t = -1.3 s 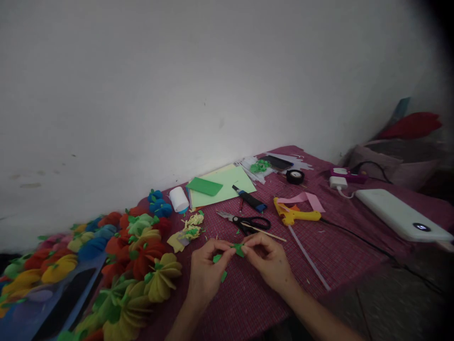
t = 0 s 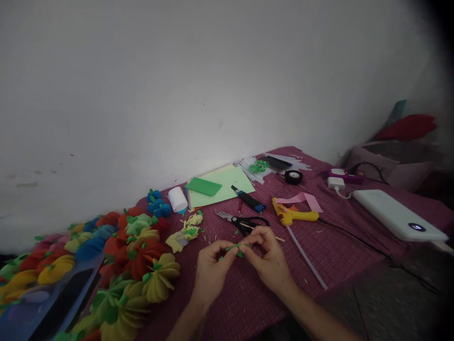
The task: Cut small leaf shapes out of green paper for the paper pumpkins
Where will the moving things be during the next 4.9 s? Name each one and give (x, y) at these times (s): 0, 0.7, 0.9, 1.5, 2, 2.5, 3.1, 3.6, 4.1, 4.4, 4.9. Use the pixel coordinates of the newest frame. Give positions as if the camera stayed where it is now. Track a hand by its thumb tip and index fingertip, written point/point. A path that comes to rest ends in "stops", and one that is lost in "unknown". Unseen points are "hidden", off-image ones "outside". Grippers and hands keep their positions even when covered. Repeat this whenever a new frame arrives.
black-handled scissors: (243, 223) (243, 223) (243, 223) (243, 223) (243, 223) (238, 222) (251, 257) (255, 258) (247, 261) stops
small green paper leaf piece: (235, 247) (234, 247) (235, 248) (225, 239) (208, 236) (220, 238) (219, 242) (215, 244) stops
left hand: (236, 249)/(238, 252) (236, 250)/(236, 252) (235, 250)/(237, 255) (232, 242)/(231, 247) (212, 234)/(212, 237) (218, 236)/(222, 244) (217, 236)/(217, 238) (212, 235)/(214, 243) stops
right hand: (243, 245)/(251, 237) (239, 250)/(238, 248) (239, 248)/(240, 256) (232, 243)/(233, 253) (244, 242)/(243, 250) (252, 232)/(242, 221) (259, 275)/(249, 264) (265, 285)/(255, 272) (257, 285)/(243, 263) (256, 288)/(245, 268) (255, 288)/(245, 272)

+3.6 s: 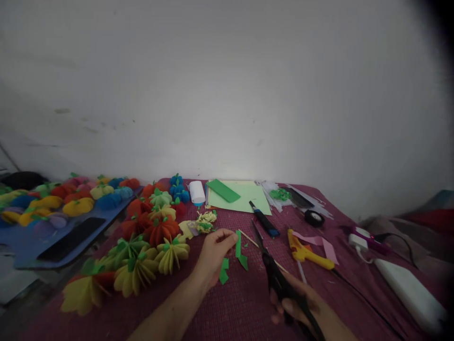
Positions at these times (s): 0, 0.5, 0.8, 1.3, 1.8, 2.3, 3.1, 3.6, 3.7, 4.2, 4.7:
black-handled scissors: (274, 273) (263, 273) (262, 273) (261, 274) (262, 273) (273, 258) (258, 236) (263, 238) (262, 238) (258, 237) (247, 267)
small green paper leaf piece: (238, 243) (236, 241) (237, 244) (236, 245) (237, 246) (237, 245) (239, 238) (239, 236) (239, 236) (238, 238) (224, 228)
left hand: (239, 235)/(236, 243) (238, 233)/(235, 241) (238, 234)/(236, 242) (238, 235)/(235, 242) (238, 235)/(236, 242) (238, 234)/(236, 241) (237, 234)/(237, 238) (241, 237)/(238, 244) (241, 237)/(238, 244) (246, 242)/(242, 246) (232, 229)/(229, 234)
right hand: (281, 300)/(267, 286) (271, 297)/(255, 273) (271, 299)/(255, 278) (269, 299)/(253, 283) (266, 297)/(256, 278) (272, 278)/(267, 262) (240, 247)/(254, 230) (246, 242)/(258, 230) (245, 244)/(257, 230) (243, 242)/(253, 227) (244, 290)/(238, 262)

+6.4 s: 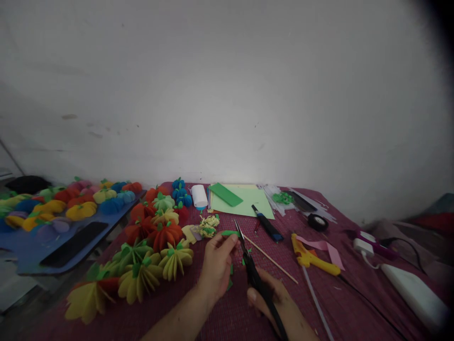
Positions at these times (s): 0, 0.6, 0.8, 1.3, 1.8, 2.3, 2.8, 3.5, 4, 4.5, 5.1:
black-handled scissors: (252, 271) (253, 272) (254, 273) (260, 278) (266, 281) (267, 282) (267, 282) (265, 281) (275, 262) (278, 243) (277, 247)
small green paper leaf piece: (230, 233) (228, 233) (227, 233) (231, 234) (235, 238) (236, 238) (236, 238) (235, 238) (238, 238) (249, 249) (255, 260)
left hand: (239, 236)/(236, 239) (237, 237)/(234, 239) (237, 237)/(234, 241) (241, 239)/(238, 247) (243, 242)/(240, 251) (244, 243)/(241, 252) (244, 244)/(242, 250) (242, 243)/(240, 249) (244, 241)/(244, 246) (251, 251)/(255, 250) (253, 260)/(264, 258)
right hand: (246, 289)/(239, 271) (248, 293)/(242, 273) (248, 294)/(241, 274) (256, 300)/(245, 272) (264, 302)/(252, 270) (264, 300)/(252, 271) (264, 303)/(252, 274) (263, 303)/(250, 274) (269, 277)/(262, 262) (264, 250)/(266, 238) (264, 255)/(263, 243)

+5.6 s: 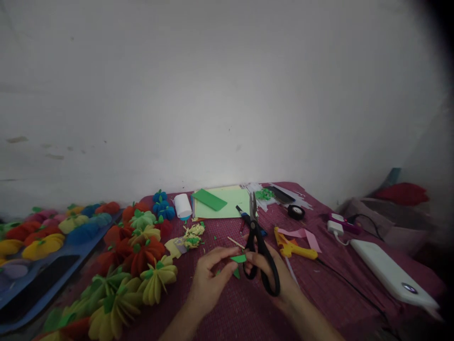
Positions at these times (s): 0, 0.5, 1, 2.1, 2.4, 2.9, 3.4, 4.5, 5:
black-handled scissors: (257, 242) (256, 245) (259, 244) (253, 246) (255, 246) (255, 248) (264, 246) (272, 257) (269, 258)
small green paper leaf piece: (238, 259) (239, 261) (235, 260) (234, 258) (234, 263) (237, 259) (233, 255) (226, 264) (226, 264)
left hand: (236, 263)/(241, 251) (237, 264)/(242, 257) (230, 256)/(232, 256) (233, 255)/(232, 257) (229, 261)/(234, 259) (231, 250)/(234, 254) (229, 251)/(230, 256) (215, 252)/(217, 253) (214, 271)/(211, 262)
right hand: (246, 252)/(246, 245) (244, 254)/(243, 245) (245, 252)/(248, 241) (242, 256)/(244, 245) (249, 253)/(246, 250) (241, 262)/(245, 244) (250, 253)/(255, 242) (260, 263)/(263, 253) (270, 272)/(270, 247)

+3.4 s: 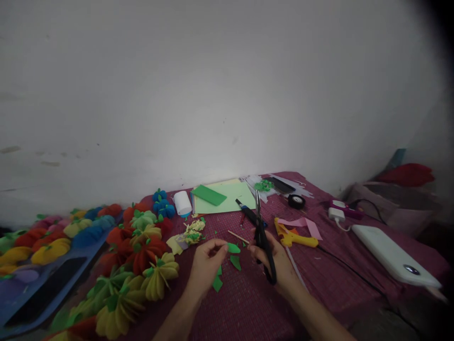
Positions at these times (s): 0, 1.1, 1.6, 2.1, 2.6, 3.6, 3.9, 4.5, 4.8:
black-handled scissors: (262, 238) (271, 248) (268, 249) (270, 253) (262, 250) (244, 245) (229, 244) (226, 241) (232, 234)
small green paper leaf piece: (233, 248) (227, 257) (227, 257) (227, 257) (227, 257) (227, 257) (227, 257) (225, 254) (227, 249)
left hand: (227, 245)/(229, 249) (215, 246)/(218, 247) (216, 264)/(212, 256) (209, 265)/(212, 269) (208, 257)/(209, 265) (219, 259)/(225, 261) (218, 262)/(225, 266) (214, 257)/(221, 259) (222, 240)/(222, 241)
right hand: (248, 246)/(253, 234) (258, 255)/(262, 245) (270, 263)/(269, 238) (276, 267)/(269, 244) (268, 260)/(261, 240) (237, 251)/(238, 243) (228, 250)/(229, 239) (226, 247)/(224, 237) (229, 244)/(227, 230)

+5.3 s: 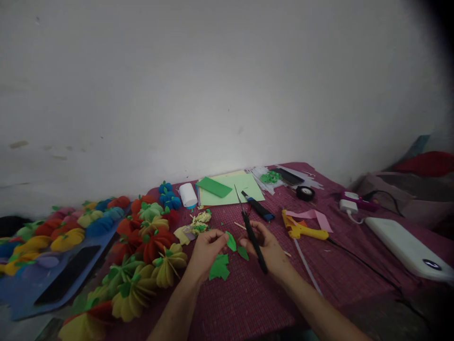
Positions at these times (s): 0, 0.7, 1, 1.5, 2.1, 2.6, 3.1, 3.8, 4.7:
black-handled scissors: (251, 234) (250, 236) (250, 237) (255, 241) (254, 238) (253, 234) (250, 238) (249, 239) (256, 262)
small green paper leaf piece: (231, 242) (236, 241) (236, 242) (236, 242) (240, 242) (242, 242) (239, 244) (234, 237) (224, 234)
left hand: (229, 236)/(228, 245) (237, 245)/(239, 244) (239, 241)/(237, 248) (235, 237)/(233, 249) (242, 243)/(242, 244) (242, 244)/(243, 246) (244, 244)/(239, 250) (241, 240)/(237, 244) (229, 238)/(223, 243)
right hand: (239, 242)/(246, 228) (242, 244)/(246, 227) (242, 246)/(245, 229) (244, 249)/(253, 233) (243, 245)/(248, 230) (242, 244)/(246, 231) (242, 245)/(243, 232) (238, 245)/(245, 229) (259, 274)/(246, 267)

